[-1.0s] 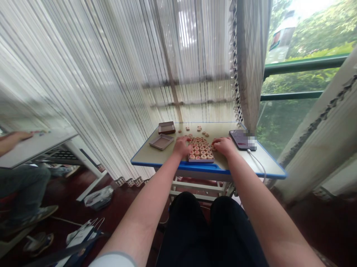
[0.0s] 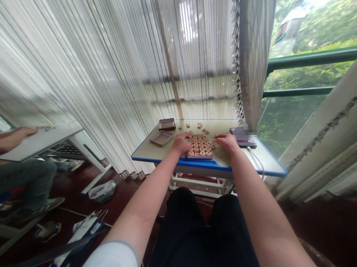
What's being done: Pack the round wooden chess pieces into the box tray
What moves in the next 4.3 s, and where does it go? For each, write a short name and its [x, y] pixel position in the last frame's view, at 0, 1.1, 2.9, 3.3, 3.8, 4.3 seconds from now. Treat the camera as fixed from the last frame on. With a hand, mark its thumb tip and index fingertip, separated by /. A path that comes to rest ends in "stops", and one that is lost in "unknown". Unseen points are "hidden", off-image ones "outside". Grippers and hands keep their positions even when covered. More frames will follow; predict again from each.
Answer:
left hand: [190, 142]/[190, 139] [193, 143]/[193, 140] [189, 142]/[195, 143] [184, 139]/[190, 138] stops

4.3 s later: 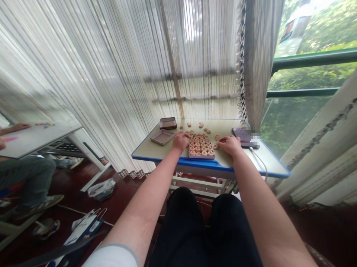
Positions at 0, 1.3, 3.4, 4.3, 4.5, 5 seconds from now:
printed chess box lid: [168, 122] [168, 122] [169, 121] [167, 115] [172, 113] [188, 119]
right hand: [218, 141]/[220, 141] [199, 154]/[198, 150] [176, 124]/[174, 123] [174, 121]/[175, 115] [178, 120]/[177, 116] [199, 122]/[196, 118]

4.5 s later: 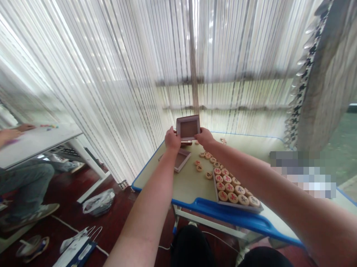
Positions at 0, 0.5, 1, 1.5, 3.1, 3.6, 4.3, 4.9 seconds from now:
printed chess box lid: [189, 128] [219, 144] [256, 181] [258, 190] [287, 202] [267, 193] [265, 169] [260, 182]
left hand: [177, 134]/[175, 128] [201, 141]/[202, 135] [222, 167]/[227, 156] [222, 173]/[226, 163] unknown
right hand: [195, 136]/[194, 131] [236, 150]/[229, 142] [273, 184]/[256, 169] [267, 201]/[254, 175] [294, 201]/[283, 183] [282, 196]/[272, 177] [276, 186]/[272, 167] [272, 196]/[264, 177]

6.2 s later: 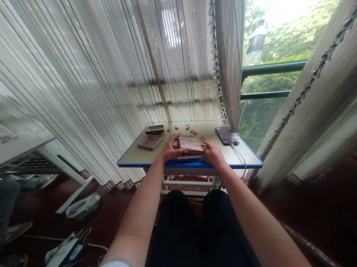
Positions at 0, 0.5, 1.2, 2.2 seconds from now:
left hand: [184, 150]/[180, 135] [184, 152]/[182, 139] [187, 152]/[183, 141] [181, 141]/[177, 134]
right hand: [207, 147]/[201, 141] [198, 151]/[196, 147] [196, 159]/[195, 147] [195, 158]/[195, 141]

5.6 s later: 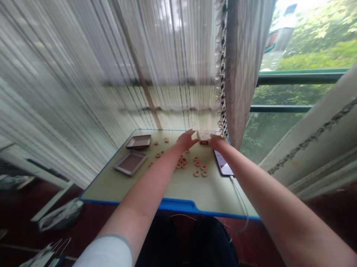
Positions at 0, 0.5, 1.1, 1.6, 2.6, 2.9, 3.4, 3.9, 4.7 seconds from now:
red-sided box tray with white rim: [139, 142] [139, 142] [137, 144] [143, 137] [186, 197] [183, 196] [184, 188] stops
left hand: [198, 139]/[195, 131] [126, 156]/[126, 149] [128, 147]/[126, 142] [133, 146]/[134, 144] [167, 197]/[171, 188] [163, 177]/[167, 175] [166, 167]/[171, 163] [161, 158]/[166, 154] [174, 145]/[175, 145]
right hand: [205, 141]/[207, 140] [150, 165]/[149, 161] [140, 150]/[144, 144] [144, 146]/[146, 138] [202, 226]/[198, 219] [199, 215]/[196, 206] [191, 157]/[187, 156] [198, 163]/[198, 159] [192, 155]/[191, 154]

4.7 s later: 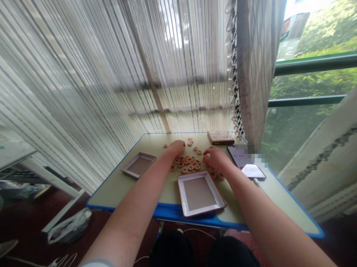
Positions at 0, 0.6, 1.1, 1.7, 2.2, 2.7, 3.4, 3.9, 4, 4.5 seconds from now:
round wooden chess piece: hidden hidden hidden hidden hidden hidden [190, 154] [194, 152] [194, 153] [190, 176]
left hand: [184, 147]/[185, 147] [187, 149]/[191, 146] [194, 143]/[194, 141] [192, 144]/[193, 144] [193, 151]/[194, 150] [193, 152]/[193, 150] [194, 155]/[189, 152] [194, 155]/[191, 152] [194, 155]/[193, 152] [185, 169]/[183, 168]
right hand: [205, 156]/[204, 156] [206, 154]/[205, 152] [205, 154]/[204, 152] [205, 154]/[204, 152] [204, 155]/[203, 153] [202, 176]/[199, 174] [199, 158]/[199, 158] [196, 158]/[193, 151] [196, 158]/[193, 152] [191, 180]/[191, 177]

